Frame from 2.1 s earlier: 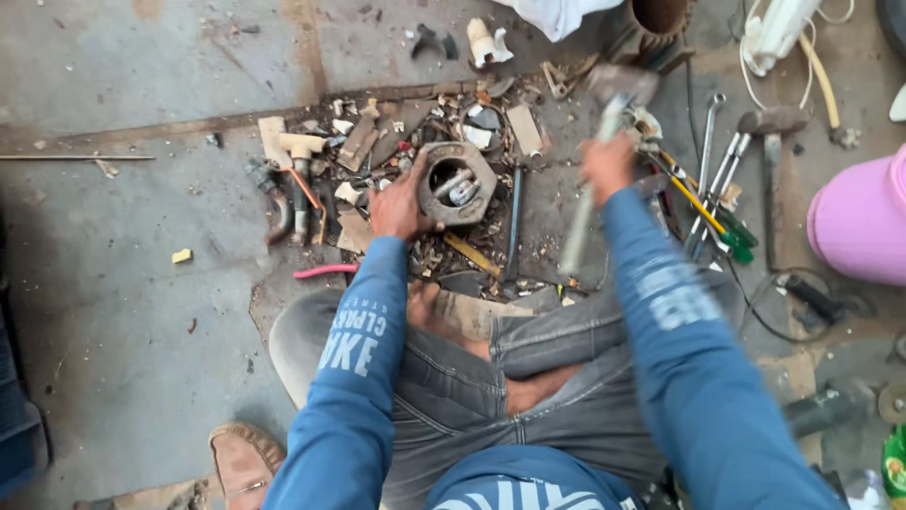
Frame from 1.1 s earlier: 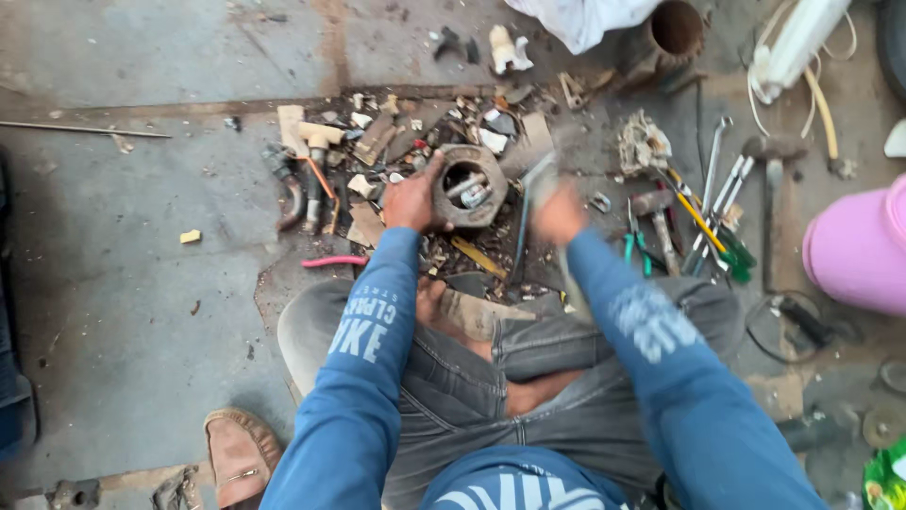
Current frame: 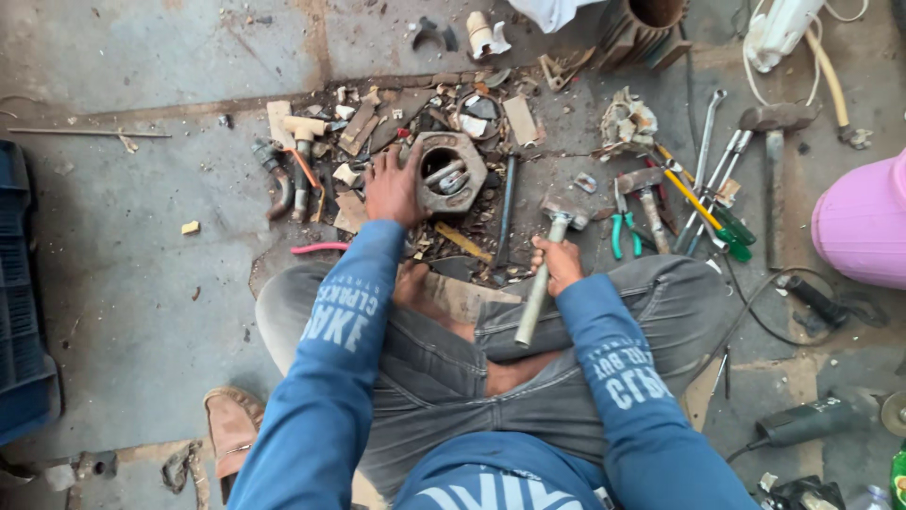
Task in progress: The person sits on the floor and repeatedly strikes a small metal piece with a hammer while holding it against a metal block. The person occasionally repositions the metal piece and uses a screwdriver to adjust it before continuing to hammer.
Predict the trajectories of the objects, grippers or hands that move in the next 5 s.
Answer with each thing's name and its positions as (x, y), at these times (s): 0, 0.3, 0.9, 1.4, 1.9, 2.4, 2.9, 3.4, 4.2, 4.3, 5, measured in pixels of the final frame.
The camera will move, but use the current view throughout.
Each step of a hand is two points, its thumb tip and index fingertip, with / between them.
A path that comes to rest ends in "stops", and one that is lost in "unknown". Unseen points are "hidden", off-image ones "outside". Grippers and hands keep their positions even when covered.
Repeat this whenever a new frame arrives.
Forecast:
small sledgehammer with grey metal handle: (551, 252) (556, 248) (568, 249) (548, 253) (482, 217) (477, 205) (490, 235) (461, 226) (448, 190) (459, 151) (503, 144)
dark steel chisel: (507, 210) (507, 210) (517, 201) (452, 217) (396, 177) (394, 182) (354, 161) (342, 183) (332, 195) stops
left hand: (423, 211)/(419, 146) (508, 234)/(502, 219) (530, 230)/(511, 223) (473, 245)/(460, 242) (408, 217)/(393, 216) (400, 204)/(388, 210) (365, 182)/(354, 179) (347, 184)/(354, 188) (336, 194)/(337, 198) (337, 186)/(341, 192) (332, 184)/(327, 187)
right hand: (534, 239)/(537, 241) (543, 232)/(546, 235) (556, 230)/(557, 238) (532, 243)/(530, 246) (482, 228)/(496, 221) (477, 214)/(492, 223) (487, 226)/(483, 246) (459, 224)/(471, 232) (454, 197)/(458, 228) (475, 185)/(468, 211) (497, 201)/(486, 211)

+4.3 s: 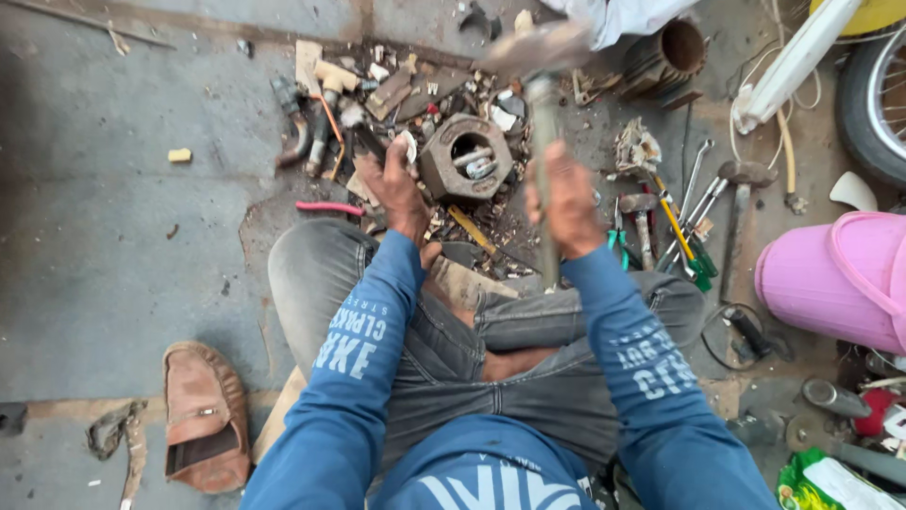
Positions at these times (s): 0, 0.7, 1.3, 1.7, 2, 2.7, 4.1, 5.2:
small sledgehammer with grey metal handle: (545, 130) (584, 134) (648, 161) (532, 220) (581, 226) (519, 226) (569, 181) (480, 247)
dark steel chisel: (375, 147) (381, 153) (372, 155) (380, 161) (382, 163) (365, 164) (370, 161) (320, 148)
left hand: (398, 141)/(399, 148) (395, 137)/(388, 140) (388, 140)/(387, 147) (389, 141)/(389, 144) (384, 140)/(383, 152) (366, 142)/(371, 152) (368, 139)/(372, 155) (334, 124)/(341, 136)
right hand: (557, 164)/(532, 190) (570, 185)/(546, 193) (660, 177)/(614, 192) (552, 212)/(525, 232) (594, 216)/(557, 219) (542, 216)/(513, 234) (558, 186)/(559, 188) (481, 273)/(492, 250)

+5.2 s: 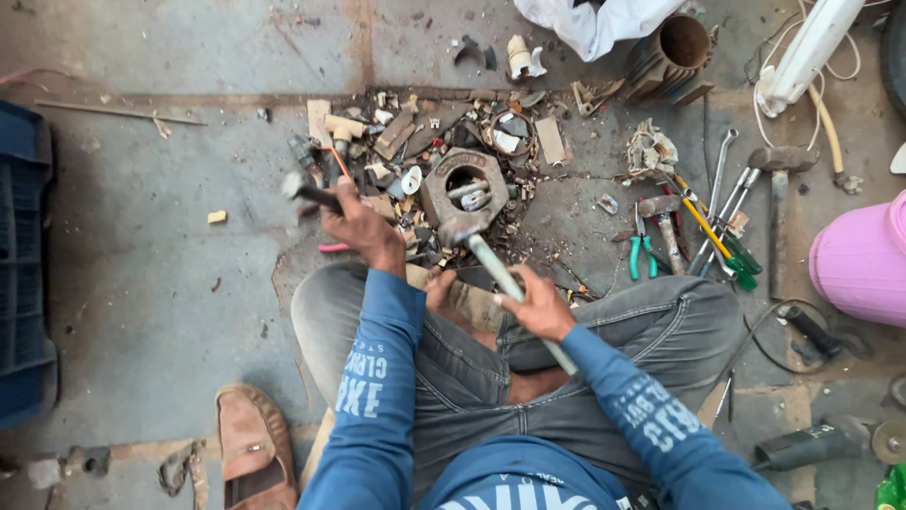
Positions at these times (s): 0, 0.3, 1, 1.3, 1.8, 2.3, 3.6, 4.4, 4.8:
small sledgehammer with grey metal handle: (498, 272) (560, 275) (562, 261) (562, 261) (562, 261) (562, 261) (559, 261) (573, 266) (665, 142)
hexagonal iron weight block: (464, 190) (464, 190) (464, 190) (472, 189) (485, 164) (486, 172) stops
dark steel chisel: (333, 203) (379, 187) (422, 196) (424, 193) (438, 176) (417, 157) (473, 145) (483, 122) (490, 122)
left hand: (343, 179)/(350, 189) (400, 174)/(397, 181) (439, 203)/(413, 207) (438, 201)/(417, 207) (460, 193)/(440, 202) (435, 162)/(435, 171) (496, 144)/(482, 147) (496, 139)/(485, 115) (498, 139)/(492, 112)
right hand: (499, 299)/(510, 274) (544, 287)/(560, 278) (485, 258)/(522, 226) (459, 233)/(501, 207) (500, 210)/(515, 170) (518, 245)/(539, 225) (534, 264)/(532, 269) (552, 262)/(558, 266) (628, 189)/(629, 183)

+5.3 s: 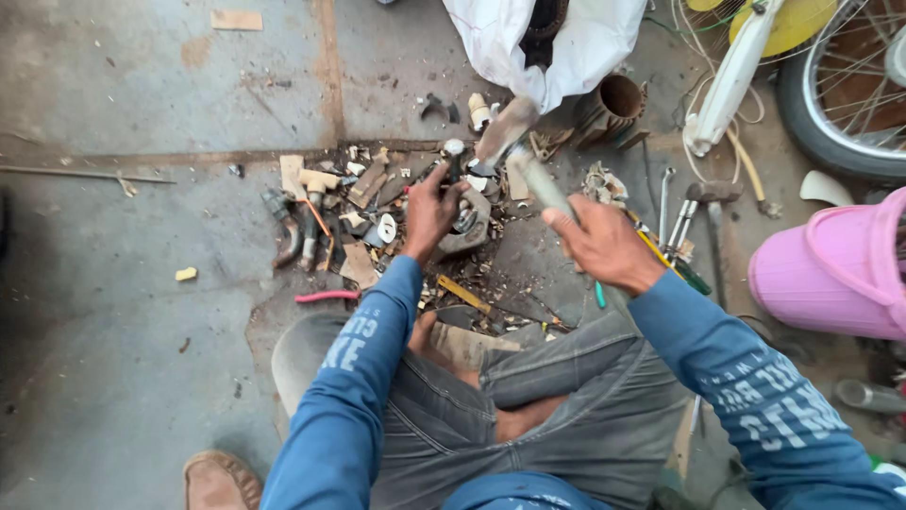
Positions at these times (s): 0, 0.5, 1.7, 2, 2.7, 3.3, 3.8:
small sledgehammer with grey metal handle: (549, 195) (534, 201) (618, 119) (546, 230) (574, 303) (564, 304) (566, 313)
dark steel chisel: (453, 169) (449, 171) (465, 177) (455, 179) (452, 187) (452, 189) (432, 198)
left hand: (467, 184)/(458, 164) (467, 186)/(457, 167) (477, 190)/(467, 175) (470, 190)/(459, 176) (470, 197)/(458, 191) (471, 200)/(460, 196) (458, 207)/(447, 200)
right hand: (547, 210)/(564, 227) (526, 212)/(549, 217) (595, 156)/(595, 153) (545, 241)/(547, 263) (572, 307)/(564, 326) (565, 310)/(558, 330) (568, 320)/(561, 338)

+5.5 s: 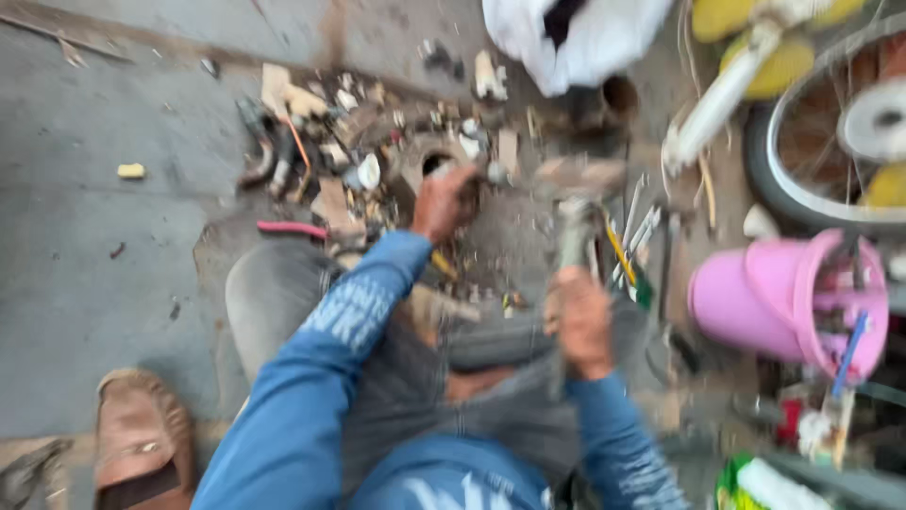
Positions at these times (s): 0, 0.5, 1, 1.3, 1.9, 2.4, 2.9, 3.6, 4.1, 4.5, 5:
small sledgehammer with grey metal handle: (573, 255) (542, 224) (883, 262) (541, 273) (524, 258) (715, 221) (575, 246) (547, 282) (496, 307) (511, 266) (510, 210)
dark steel chisel: (473, 176) (488, 176) (479, 174) (466, 177) (473, 185) (456, 160) (447, 142) (444, 151) (428, 135) (432, 128) (389, 100)
left hand: (468, 193)/(479, 170) (474, 191)/(486, 173) (483, 187)/(483, 175) (466, 178)/(467, 158) (476, 189)/(481, 169) (466, 179)/(460, 162) (465, 154)/(454, 147) (460, 162)/(449, 152) (449, 140)/(443, 132) (451, 133)/(445, 126) (403, 92)/(397, 94)
right hand: (579, 275)/(563, 290) (578, 251)/(572, 257) outside (547, 295)/(533, 306) (531, 279)/(518, 297) (681, 273)/(638, 253) (581, 283)/(552, 291) (554, 308)/(529, 321) (477, 327)/(483, 334) (494, 283)/(499, 293) (498, 239)/(501, 236)

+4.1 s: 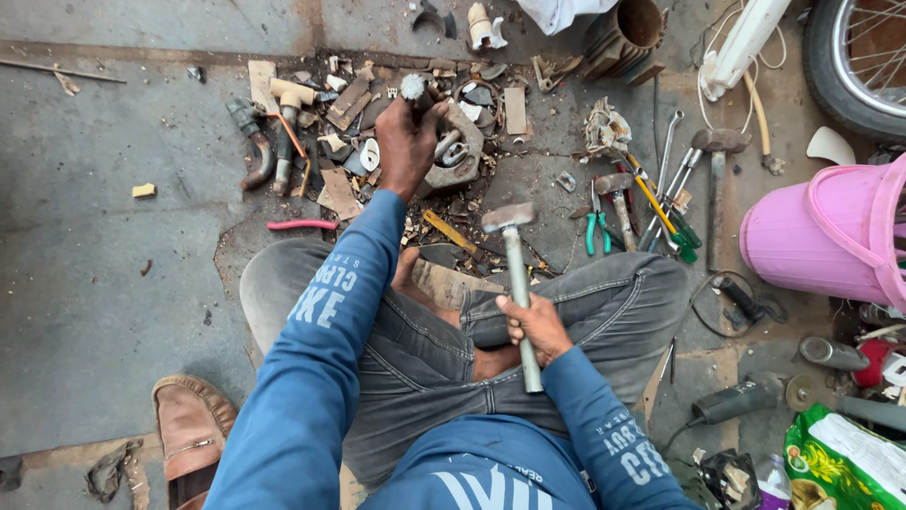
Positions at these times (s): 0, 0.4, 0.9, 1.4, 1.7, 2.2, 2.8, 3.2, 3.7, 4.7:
small sledgehammer with grey metal handle: (518, 276) (530, 232) (522, 172) (486, 191) (516, 220) (499, 243) (499, 243) (498, 242) (495, 243) (490, 241)
dark steel chisel: (420, 105) (426, 96) (374, 74) (375, 79) (396, 87) (425, 101) (422, 105) (426, 101) (409, 140) (387, 159)
left hand: (444, 107)/(437, 100) (445, 99)/(439, 91) (387, 63)/(382, 66) (387, 68)/(381, 68) (408, 81)/(399, 80) (442, 111)/(432, 104) (436, 111)/(432, 105) (440, 112)/(434, 106) (410, 120)/(399, 114) (347, 135)/(368, 145)
right hand: (500, 299)/(508, 305) (513, 252)/(521, 262) (512, 205)/(516, 202) (485, 227)/(488, 222) (499, 238)/(502, 237) (486, 266)/(489, 263) (485, 265)/(492, 259) (484, 264)/(490, 261) (487, 253)/(503, 239) (663, 210)/(678, 194)

